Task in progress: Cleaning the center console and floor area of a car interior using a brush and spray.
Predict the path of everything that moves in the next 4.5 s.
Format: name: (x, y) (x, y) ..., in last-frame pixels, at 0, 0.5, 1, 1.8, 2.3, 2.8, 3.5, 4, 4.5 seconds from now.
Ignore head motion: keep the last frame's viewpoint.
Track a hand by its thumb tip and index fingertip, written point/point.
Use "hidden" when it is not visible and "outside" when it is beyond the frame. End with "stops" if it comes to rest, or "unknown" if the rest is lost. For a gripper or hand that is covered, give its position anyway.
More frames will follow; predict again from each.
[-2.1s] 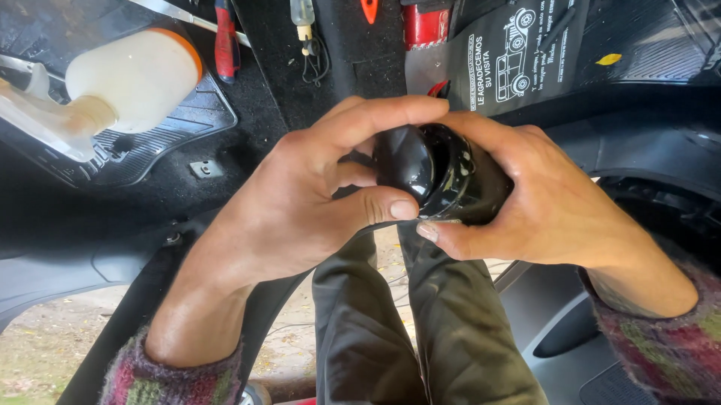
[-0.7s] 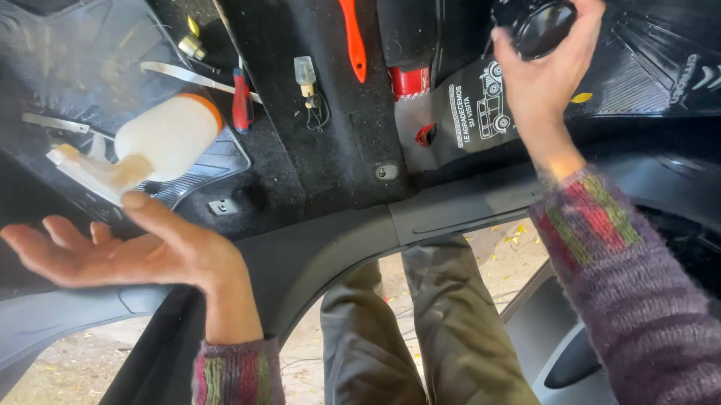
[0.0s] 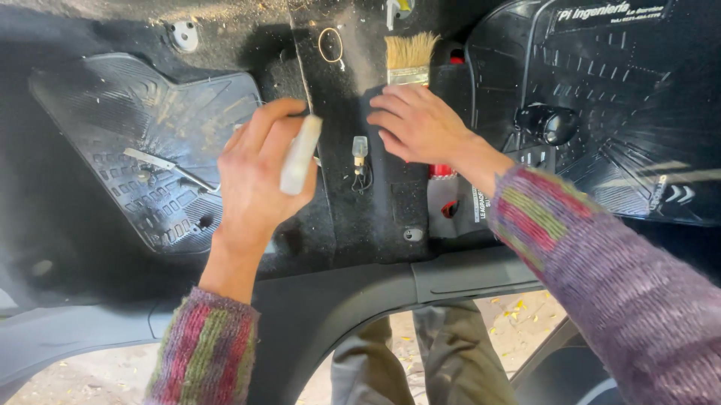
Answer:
white spray bottle with orange base: (295, 163) (306, 49) (292, 108) (273, 190) (325, 203) (382, 146) (319, 115) (197, 78) (251, 176)
left hand: (307, 146)/(305, 122) outside unknown
right hand: (385, 132)/(376, 116) (344, 107)/(345, 84) (346, 119)/(337, 100) (353, 122)/(343, 102) (388, 108)/(351, 82) (390, 111)/(360, 106) (300, 112)/(292, 91) (340, 148)/(324, 115) (348, 137)/(343, 127)

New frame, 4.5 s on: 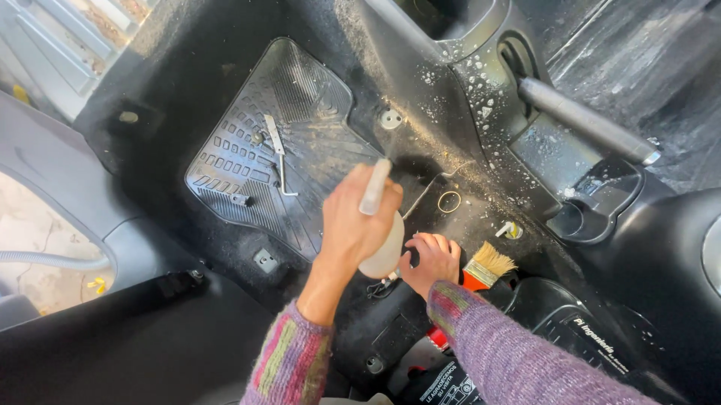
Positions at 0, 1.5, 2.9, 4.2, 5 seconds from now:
white spray bottle with orange base: (381, 234) (419, 245) (314, 198) stops
paintbrush with orange-red handle: (481, 273) (481, 273) (485, 269) (444, 99) (404, 90)
left hand: (398, 190)/(390, 191) (437, 244)/(424, 238) (467, 281)/(468, 257) (437, 126)/(439, 107) (405, 115)/(396, 95)
right hand: (407, 252)/(410, 244) (410, 253)/(421, 234) (520, 274)/(507, 263) (429, 251)/(430, 225) (424, 253)/(423, 230)

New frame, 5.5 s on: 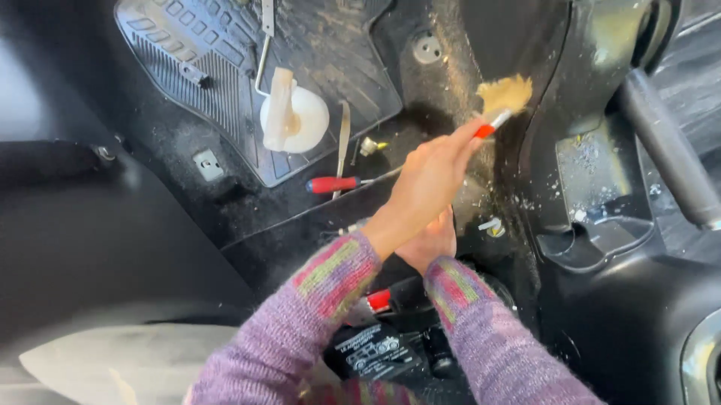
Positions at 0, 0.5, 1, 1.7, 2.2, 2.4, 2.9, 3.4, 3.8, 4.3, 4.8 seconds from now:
white spray bottle with orange base: (293, 117) (293, 117) (293, 117) (293, 117) (293, 117) (293, 117) (293, 117) (312, 115) (417, 157) (447, 192) (522, 198)
paintbrush with orange-red handle: (490, 125) (501, 144) (506, 197) (673, 244) (667, 233) (549, 231) (618, 335) stops
left hand: (471, 135)/(476, 107) (486, 173)/(494, 144) (484, 223)/(496, 194) (490, 232)/(509, 214) (458, 227)/(486, 214) (366, 230)/(392, 222) (324, 99)/(313, 85) (336, 128)/(328, 86) (489, 244)/(517, 236) (598, 260)/(565, 241) (590, 227)/(569, 219)
right hand: (392, 230)/(405, 199) (387, 222)/(404, 194) (392, 230)/(402, 207) (401, 229)/(407, 206) (400, 231)/(407, 212) (407, 233)/(415, 212) (415, 235)/(422, 215) (414, 234)/(421, 216) (409, 231)/(419, 212) (395, 228)/(397, 225) (411, 223)/(418, 190)

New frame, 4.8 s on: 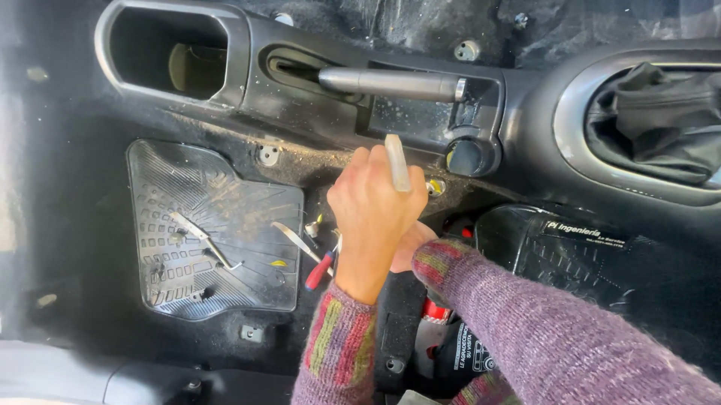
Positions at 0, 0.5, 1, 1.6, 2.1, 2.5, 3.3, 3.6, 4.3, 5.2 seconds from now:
white spray bottle with orange base: (389, 174) (348, 233) (318, 229) (317, 138) (384, 182) (399, 183) (177, 146) (83, 117) (213, 100) (344, 277)
left hand: (410, 168)/(394, 178) (382, 168)/(370, 182) (341, 128)/(329, 144) (315, 136)/(306, 155) (377, 176)/(363, 185) (411, 202)/(377, 203) (274, 121)/(265, 108) (176, 95)/(182, 78) (230, 106)/(208, 101) (320, 275)/(309, 242)
right hand: (365, 251)/(350, 226) (362, 252)/(350, 219) (382, 256)/(372, 240) (380, 249)/(368, 234) (380, 252)/(372, 237) (375, 254)/(368, 239) (384, 256)/(379, 243) stops

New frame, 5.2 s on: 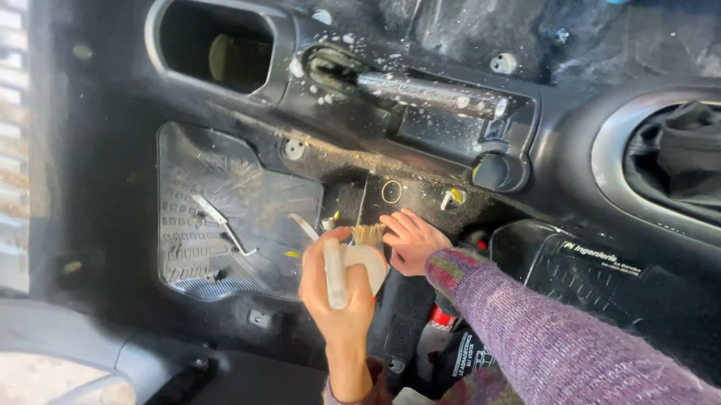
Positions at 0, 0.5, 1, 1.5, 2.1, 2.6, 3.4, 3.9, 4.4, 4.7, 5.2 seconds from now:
white spray bottle with orange base: (356, 270) (259, 244) (259, 253) stops
paintbrush with orange-red handle: (368, 239) (368, 239) (364, 255) (284, 111) (326, 61) (318, 47) (325, 47) (366, 59) (301, 56) (348, 69) (334, 121)
left hand: (336, 267)/(328, 233) (232, 256)/(192, 256) (368, 282)/(375, 268) (302, 136)/(296, 135) (320, 71)/(323, 64) (330, 63)/(352, 48) (336, 57)/(339, 52) (330, 66)/(330, 67) (289, 66)/(293, 72) (315, 73)/(321, 77) (352, 135)/(362, 128)

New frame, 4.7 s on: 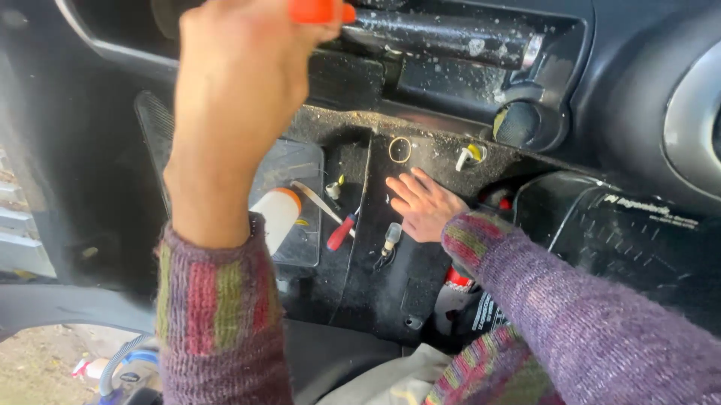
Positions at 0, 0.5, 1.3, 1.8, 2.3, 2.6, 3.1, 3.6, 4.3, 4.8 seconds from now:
paintbrush with orange-red handle: (324, 13) (309, 99) (465, 76) (481, 84) (424, 108) outside outside outside outside (524, 1)
left hand: (275, 29)/(284, 34) (333, 117)/(345, 106) (468, 80)/(465, 60) (471, 77)/(463, 66) (414, 89)/(419, 74) outside outside outside (562, 15)/(573, 11) (503, 20)/(510, 22)
right hand: (406, 220)/(399, 203) (407, 219)/(402, 203) (398, 220)/(389, 188) (403, 211)/(394, 183) (406, 219)/(394, 199) stops

